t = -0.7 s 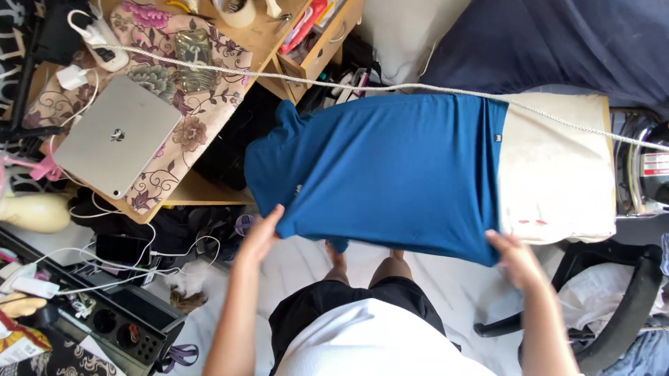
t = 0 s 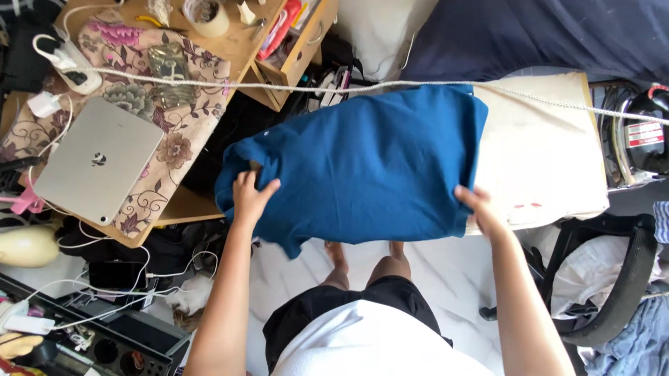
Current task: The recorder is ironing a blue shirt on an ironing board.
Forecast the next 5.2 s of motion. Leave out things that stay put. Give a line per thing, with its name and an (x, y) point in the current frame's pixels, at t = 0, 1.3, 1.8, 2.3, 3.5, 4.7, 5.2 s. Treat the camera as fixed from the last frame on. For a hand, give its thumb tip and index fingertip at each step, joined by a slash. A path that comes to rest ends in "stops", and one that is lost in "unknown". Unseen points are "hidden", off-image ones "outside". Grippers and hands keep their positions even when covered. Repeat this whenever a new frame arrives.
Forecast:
blue shirt: (358, 169) (381, 169) (382, 159) (374, 164) (365, 158) stops
left hand: (277, 181)/(263, 167) (257, 145)/(248, 142) (265, 123)/(257, 122) (356, 201)/(347, 164) (344, 200)/(322, 178) (341, 198)/(332, 184) (341, 198)/(333, 184)
right hand: (456, 191)/(455, 192) (533, 143)/(536, 144) (524, 130)/(525, 139) (377, 193)/(378, 160) (375, 198)/(352, 182) (366, 196)/(344, 191) (375, 196)/(353, 191)

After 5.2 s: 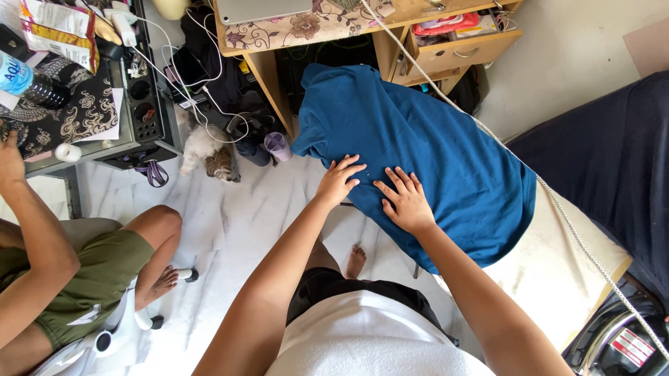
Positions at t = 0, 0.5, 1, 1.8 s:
blue shirt: (413, 164) (413, 164) (413, 164) (367, 140)
left hand: (358, 180)/(365, 166) (356, 179)/(362, 172) (352, 180)/(351, 150) (336, 135)/(332, 129)
right hand: (383, 201)/(374, 181) (380, 200)/(373, 180) (435, 202)/(451, 182) (354, 193)/(382, 184)

